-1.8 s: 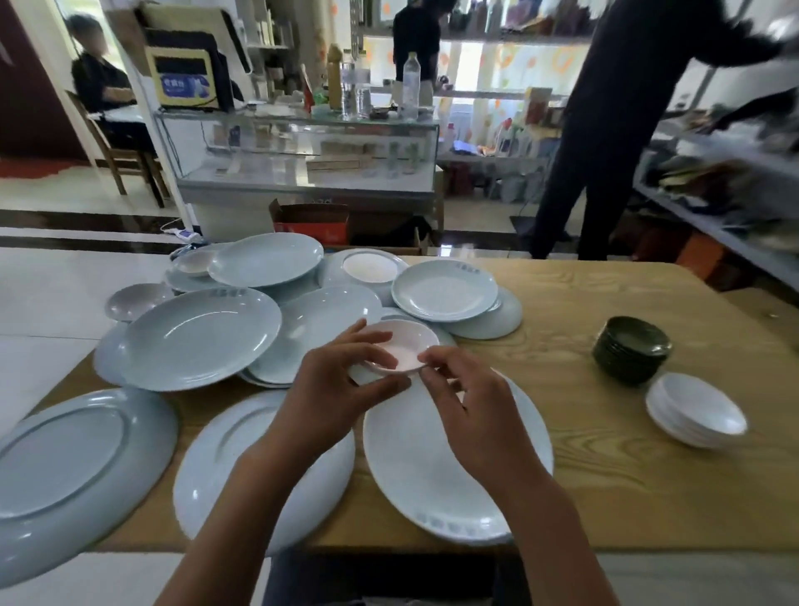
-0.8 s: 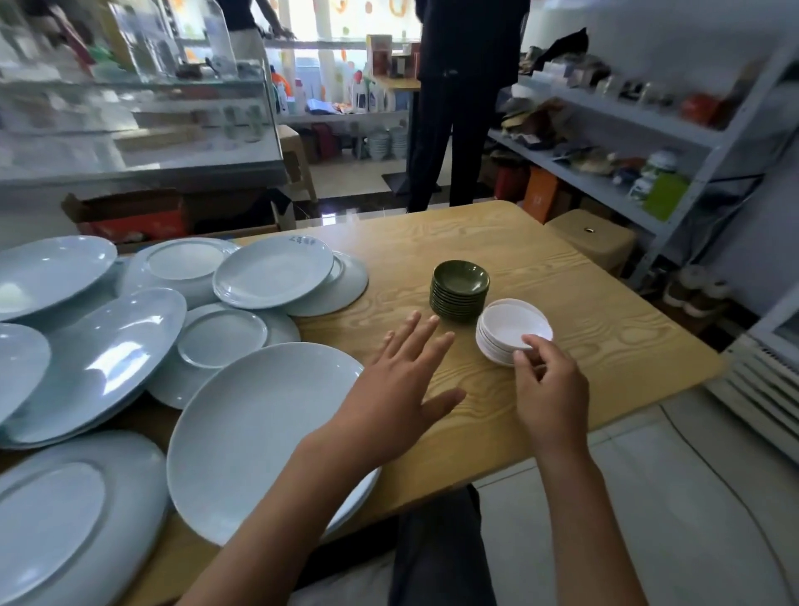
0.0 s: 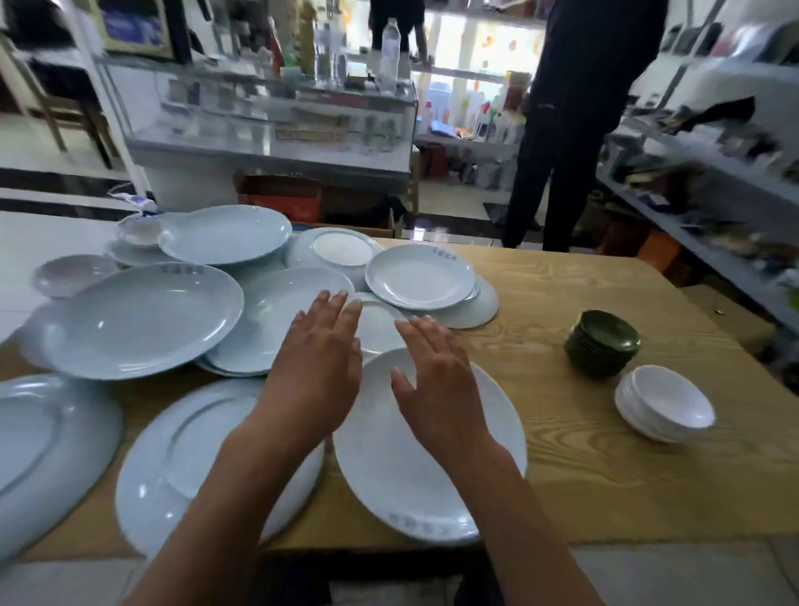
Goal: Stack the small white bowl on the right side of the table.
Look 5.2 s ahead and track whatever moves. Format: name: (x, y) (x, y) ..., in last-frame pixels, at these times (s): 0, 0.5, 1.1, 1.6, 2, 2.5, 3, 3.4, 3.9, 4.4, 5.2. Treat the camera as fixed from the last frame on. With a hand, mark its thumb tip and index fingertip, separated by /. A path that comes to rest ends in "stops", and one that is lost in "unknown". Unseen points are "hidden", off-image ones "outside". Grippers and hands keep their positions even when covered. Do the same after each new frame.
small white bowl: (72, 275) (72, 275) (72, 275) (64, 273) (15, 263) (215, 230) (412, 265) (587, 327) (692, 384) (701, 389) (682, 413)
left hand: (358, 331)/(359, 284) (73, 315)/(62, 282) (30, 306)/(32, 268) (50, 299)/(48, 284) (1, 286)/(2, 284) (207, 256)/(209, 240) (396, 289)/(401, 270) (516, 331)/(526, 292) (594, 383)/(608, 345) (589, 388)/(605, 346) (315, 324)/(317, 273)
right hand: (397, 374)/(402, 323) (173, 356)/(156, 296) (106, 348)/(96, 295) (132, 336)/(129, 289) (130, 330)/(128, 280) (249, 280)/(259, 216) (427, 296)/(425, 286) (588, 359)/(588, 350) (677, 416)/(681, 407) (653, 427)/(680, 389) (345, 346)/(358, 283)

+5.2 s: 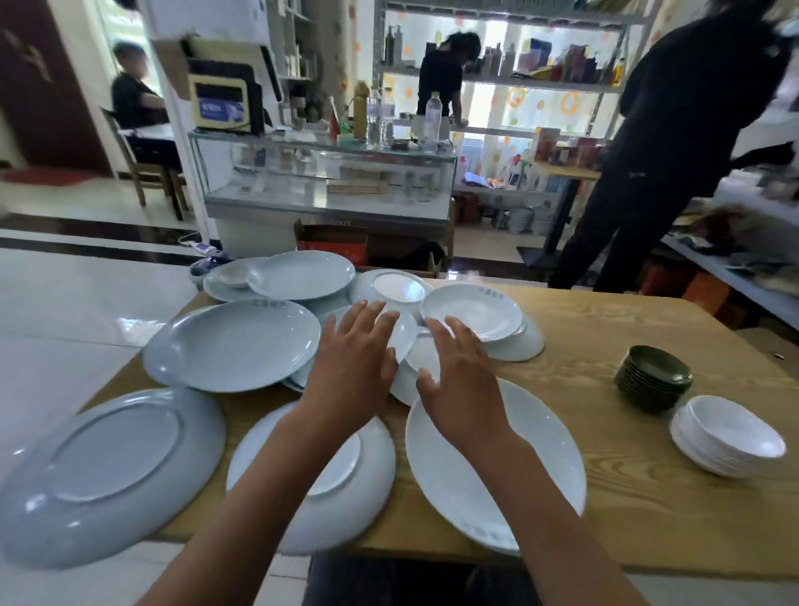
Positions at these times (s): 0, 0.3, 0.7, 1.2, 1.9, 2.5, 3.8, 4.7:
small white bowl: (236, 272) (236, 272) (236, 272) (236, 272) (235, 270) (227, 232) (763, 396) (733, 416)
left hand: (396, 346)/(398, 305) (287, 306)/(285, 274) (226, 283)/(230, 270) (210, 275)/(218, 281) (222, 288)/(231, 290) (207, 241)/(217, 236) (699, 398)/(719, 356) (675, 389)/(693, 357)
right hand: (418, 367)/(430, 313) (350, 338)/(356, 285) (299, 308)/(296, 262) (259, 291)/(255, 253) (284, 284)/(285, 250) (286, 284)/(285, 251) (763, 421)/(758, 414) (709, 435)/(724, 418)

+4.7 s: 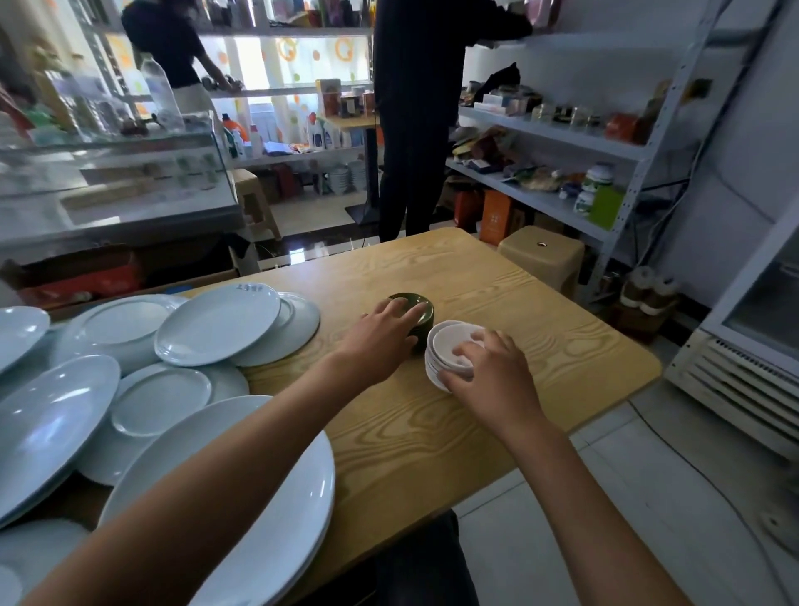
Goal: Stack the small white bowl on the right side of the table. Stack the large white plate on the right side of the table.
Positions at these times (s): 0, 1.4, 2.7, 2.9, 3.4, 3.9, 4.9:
small white bowl: (457, 342) (465, 300) stops
stack of small white bowls: (451, 361) (464, 310) stops
stack of dark green bowls: (412, 320) (409, 293) stops
large white plate: (225, 506) (225, 506) (261, 484) (326, 442) (445, 430) (455, 421) (436, 476)
large white plate: hidden hidden (207, 539) (207, 539) (207, 539) (227, 522) (282, 482)
left hand: (415, 333)/(422, 296) (314, 423)/(319, 391) (123, 598)/(132, 533) (168, 577)/(175, 518) (263, 557)/(259, 494) (304, 599)/(302, 568) (307, 560)/(311, 521)
right hand: (443, 368)/(455, 345) (357, 401)/(370, 349) (359, 440)/(354, 441) (415, 443)/(412, 440) (510, 461)/(522, 456) (504, 455)/(521, 456) (298, 440)/(312, 434)

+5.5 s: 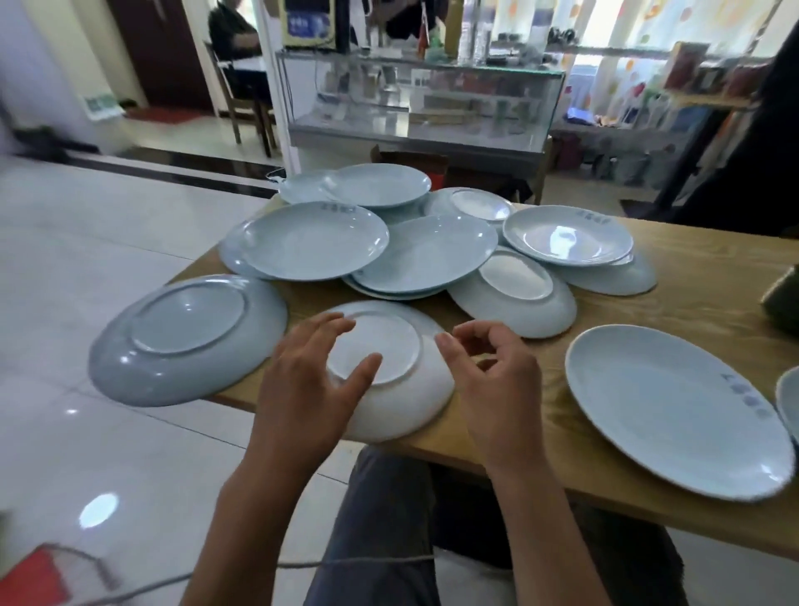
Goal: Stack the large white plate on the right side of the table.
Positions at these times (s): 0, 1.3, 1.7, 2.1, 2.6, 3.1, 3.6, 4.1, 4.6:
large white plate: (424, 254) (435, 247) (485, 236) (628, 244) outside outside outside outside outside
left hand: (381, 356)/(355, 319) (379, 272)/(381, 240) (466, 298)/(476, 261) (590, 296)/(603, 283) outside outside outside (740, 401)/(776, 350) (441, 411)/(422, 336)
right hand: (442, 332)/(455, 328) (482, 250)/(481, 246) (544, 241)/(544, 234) (735, 267)/(768, 248) outside outside outside outside (485, 349)/(489, 328)

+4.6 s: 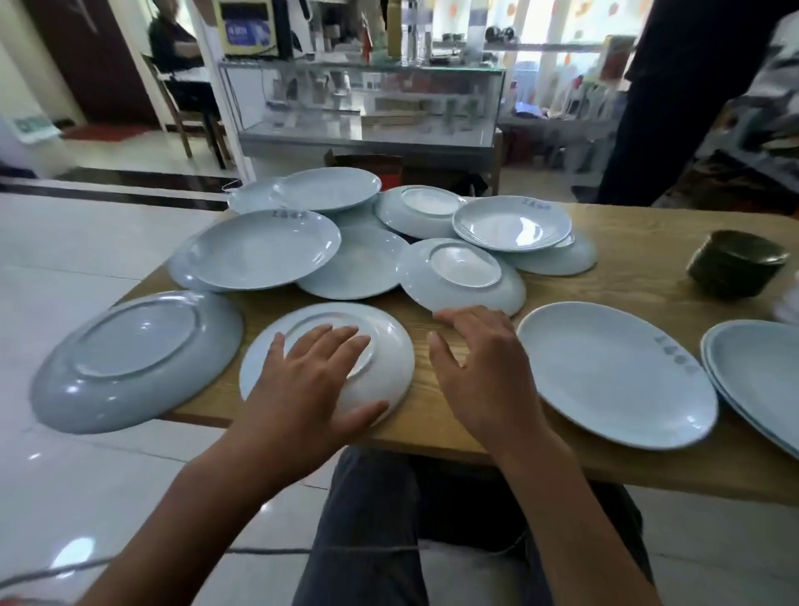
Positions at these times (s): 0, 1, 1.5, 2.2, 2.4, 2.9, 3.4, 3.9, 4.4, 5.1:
large white plate: (328, 362) (332, 349) (372, 322) (508, 245) (564, 269) (610, 357) (599, 363) (599, 387) stops
large white plate: hidden (323, 373) (323, 373) (323, 373) (323, 373) (323, 373) (323, 373) (323, 373) (319, 383) (330, 291)
left hand: (394, 399)/(373, 330) (304, 421)/(329, 367) (310, 348)/(338, 303) (472, 261)/(473, 233) (536, 257)/(527, 246) (559, 317)/(548, 258) (508, 340)/(510, 288) (386, 411)/(350, 326) (325, 454)/(320, 378) (284, 284)/(291, 290)
right hand: (435, 336)/(437, 316) (423, 344)/(420, 331) (450, 340)/(456, 307) (524, 328)/(510, 284) (573, 344)/(558, 308) (594, 406)/(575, 380) (561, 429)/(546, 371) (432, 369)/(415, 323) (400, 382)/(371, 336) (353, 389)/(362, 310)

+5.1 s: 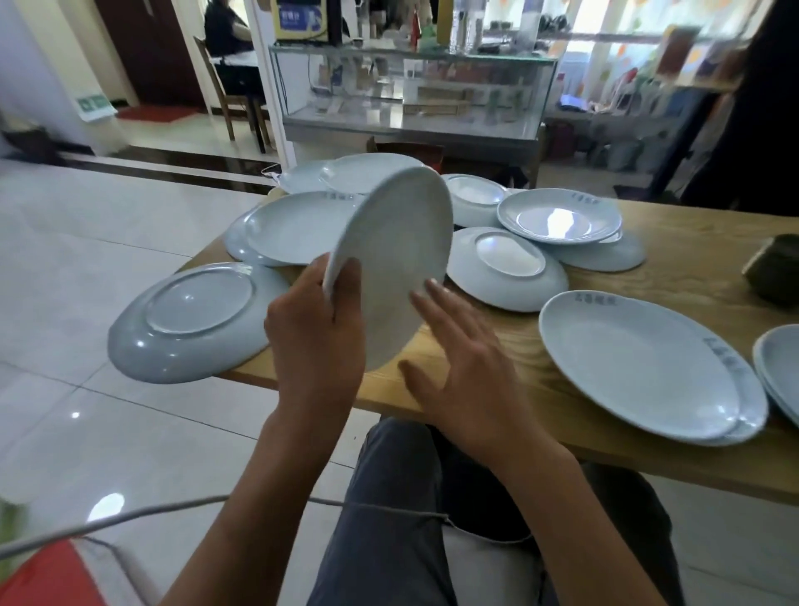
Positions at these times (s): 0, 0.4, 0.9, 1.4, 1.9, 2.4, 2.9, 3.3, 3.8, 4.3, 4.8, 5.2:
large white plate: (390, 265) (473, 253) (663, 299) (696, 337) (690, 338) (650, 344) stops
large white plate: (197, 317) (197, 317) (197, 317) (197, 317) (197, 317) (197, 317) (197, 317) (199, 316) (187, 316) (249, 211) (486, 207) (796, 246)
left hand: (353, 254)/(355, 261) (424, 242)/(415, 217) (634, 320)/(559, 250) (645, 349)/(638, 283) (633, 350)/(612, 293) (505, 329)/(503, 279) (306, 364)/(288, 307) (202, 392)/(206, 323) (151, 374)/(168, 314) (183, 239)/(187, 225) (433, 228)/(424, 210) (707, 183)/(741, 210)
right hand: (403, 360)/(417, 286) (482, 338)/(460, 297) (650, 360)/(637, 332) (692, 395)/(669, 364) (707, 396)/(654, 364) (536, 334)/(518, 295) (353, 336)/(337, 304) (303, 331)/(291, 306) (303, 338)/(289, 310) (295, 343)/(293, 263) (511, 316)/(488, 275) (740, 355)/(737, 314)

